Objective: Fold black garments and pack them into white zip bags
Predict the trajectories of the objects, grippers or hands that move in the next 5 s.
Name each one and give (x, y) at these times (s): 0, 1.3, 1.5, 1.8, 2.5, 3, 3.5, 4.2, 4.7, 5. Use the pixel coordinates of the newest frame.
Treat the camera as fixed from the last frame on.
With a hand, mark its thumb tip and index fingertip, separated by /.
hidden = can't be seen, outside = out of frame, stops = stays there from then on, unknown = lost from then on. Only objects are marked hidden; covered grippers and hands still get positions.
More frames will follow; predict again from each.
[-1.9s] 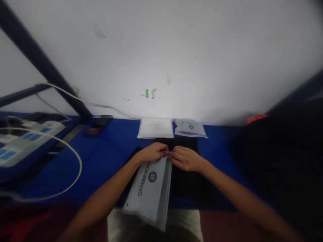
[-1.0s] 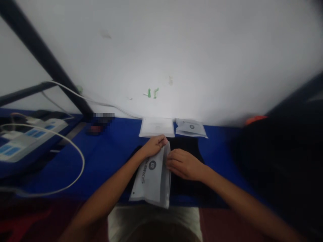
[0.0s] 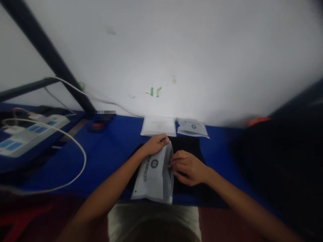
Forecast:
white zip bag with logo: (154, 173) (153, 174) (154, 174) (159, 169) (169, 132) (158, 126) (160, 125) stops
left hand: (170, 140)/(166, 145) (170, 142)/(168, 146) (172, 143)/(170, 147) (170, 140)/(171, 138) (160, 127)/(156, 127) (151, 117)/(148, 113) (185, 164)/(188, 138) (175, 181)/(186, 152) (142, 170)/(154, 162) (163, 172)/(168, 160)
right hand: (175, 174)/(171, 173) (170, 174)/(164, 175) (164, 170)/(164, 172) (166, 162)/(169, 165) (191, 149)/(183, 145) (189, 152)/(183, 149) (196, 155)/(186, 147) (191, 169)/(181, 161) (190, 168)/(179, 161) (188, 171)/(177, 164)

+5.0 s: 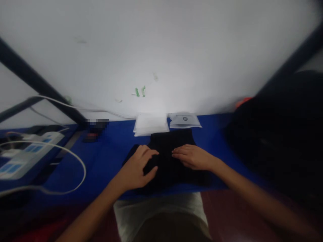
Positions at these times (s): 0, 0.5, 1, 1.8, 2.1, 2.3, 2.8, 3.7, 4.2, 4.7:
white zip bag with logo: (184, 120) (184, 120) (184, 120) (184, 120) (184, 120) (184, 120) (184, 120) (182, 120) (184, 113) (159, 188)
left hand: (155, 166)/(159, 154) (155, 156)/(155, 156) (116, 155)/(114, 157) (160, 163)/(165, 160) (155, 140)/(151, 144) (154, 135)/(150, 136) (149, 152)/(148, 151) (156, 181)/(161, 158) (156, 175)/(158, 156) (168, 146)/(172, 145)
right hand: (182, 161)/(171, 157) (182, 162)/(170, 155) (186, 156)/(179, 157) (204, 162)/(195, 155) (194, 138)/(192, 136) (191, 131)/(190, 128) (191, 149)/(186, 145) (191, 124)/(185, 119) (199, 116)/(198, 117) (174, 181)/(172, 178)

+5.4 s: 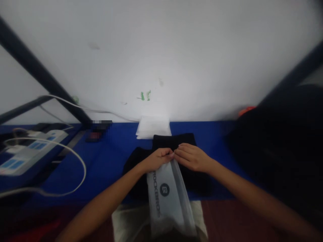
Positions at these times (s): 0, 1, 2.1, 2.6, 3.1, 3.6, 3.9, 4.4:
white zip bag with logo: (170, 197) (160, 175) (167, 159) (163, 130) (154, 125) stops
left hand: (177, 155)/(171, 160) (163, 140)/(158, 146) (160, 144)/(158, 136) (147, 127)/(146, 128) (144, 117)/(141, 111) (165, 132)/(166, 131) (179, 145)/(181, 136) (174, 166)/(179, 143)
right hand: (178, 158)/(174, 159) (183, 198)/(182, 196) (174, 154)/(176, 158) (180, 154)/(169, 149) (184, 162)/(173, 159) (190, 161)/(177, 156) (191, 162)/(179, 157) (194, 161)/(181, 153)

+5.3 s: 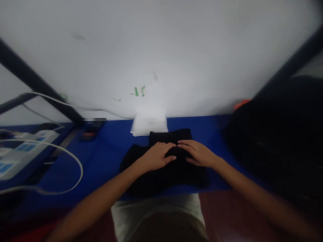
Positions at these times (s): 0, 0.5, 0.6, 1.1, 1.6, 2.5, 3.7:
black garment: (167, 169) (163, 161) stops
left hand: (175, 157)/(177, 148) (149, 145)/(150, 134) (141, 145)/(139, 135) (128, 171)/(128, 150) (152, 155)/(155, 155) (148, 152)/(148, 149) (147, 166)/(143, 148)
right hand: (188, 157)/(178, 146) (183, 158)/(173, 157) (182, 158)/(175, 158) (200, 159)/(189, 156) (199, 168)/(191, 157) (182, 150)/(178, 141) (199, 183)/(193, 174)

